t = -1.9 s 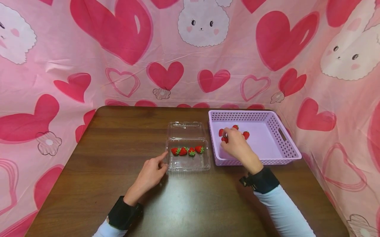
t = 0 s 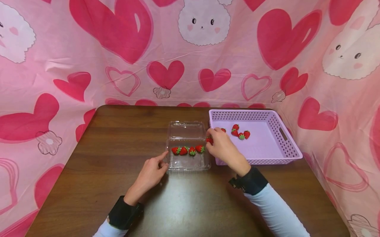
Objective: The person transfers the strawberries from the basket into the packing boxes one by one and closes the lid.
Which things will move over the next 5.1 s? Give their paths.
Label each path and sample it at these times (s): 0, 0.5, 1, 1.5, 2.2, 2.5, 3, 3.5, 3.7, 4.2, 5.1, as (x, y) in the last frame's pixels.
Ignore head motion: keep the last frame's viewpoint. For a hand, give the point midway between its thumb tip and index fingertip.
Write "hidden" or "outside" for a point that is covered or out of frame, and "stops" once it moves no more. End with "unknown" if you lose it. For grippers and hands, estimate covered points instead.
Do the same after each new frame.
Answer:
red strawberry: (210, 140) (204, 143) (198, 146) (193, 148) (187, 152) (184, 154) (178, 156) (175, 159) (173, 158) stops
right hand: (207, 141) (201, 144) (195, 146) (189, 148) (182, 152) (181, 154) (175, 158) (171, 160) (171, 159) (172, 160) (173, 157)

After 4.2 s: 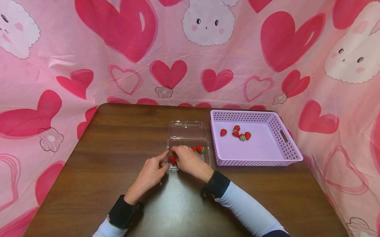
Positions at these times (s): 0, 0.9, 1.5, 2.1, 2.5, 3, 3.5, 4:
right hand: (173, 159) (174, 156) (181, 153) (189, 148) (196, 144) (210, 139) (221, 137) (226, 137)

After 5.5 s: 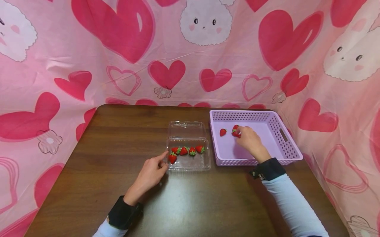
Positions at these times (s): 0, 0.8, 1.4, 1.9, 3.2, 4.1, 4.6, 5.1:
red strawberry: hidden (241, 136) (241, 138) (241, 138) (239, 139) (236, 138) (234, 137) (230, 137)
right hand: (239, 137) (242, 138) (242, 140) (241, 142) (239, 140) (235, 139) (234, 138) (230, 137)

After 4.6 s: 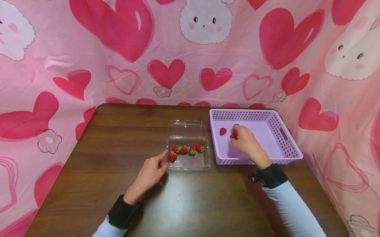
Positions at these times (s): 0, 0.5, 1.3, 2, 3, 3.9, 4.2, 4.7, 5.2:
red strawberry: (234, 136) (230, 136) (225, 134) (220, 134) (209, 138) (200, 143) (196, 145) (191, 148) (187, 150)
right hand: (234, 137) (230, 136) (225, 135) (219, 134) (206, 141) (197, 145) (194, 147) (188, 151) (183, 154)

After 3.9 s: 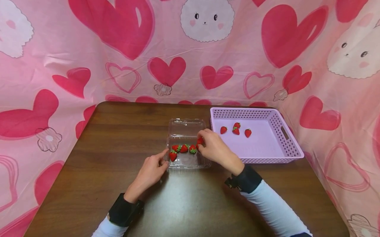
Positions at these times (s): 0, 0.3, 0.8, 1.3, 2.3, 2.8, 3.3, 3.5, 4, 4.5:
red strawberry: (200, 142) (196, 144) (191, 146) (188, 149) (182, 155) stops
right hand: (198, 144) (194, 146) (188, 150) (183, 152) (179, 160) (179, 158) (180, 156) (180, 155) (183, 153) (186, 152)

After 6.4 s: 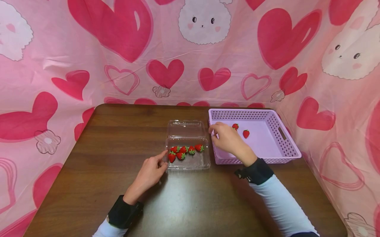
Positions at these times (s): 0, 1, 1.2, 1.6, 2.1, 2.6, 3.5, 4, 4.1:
right hand: (212, 135) (223, 132) (227, 131) (231, 128) (234, 128) (238, 128) (243, 127) stops

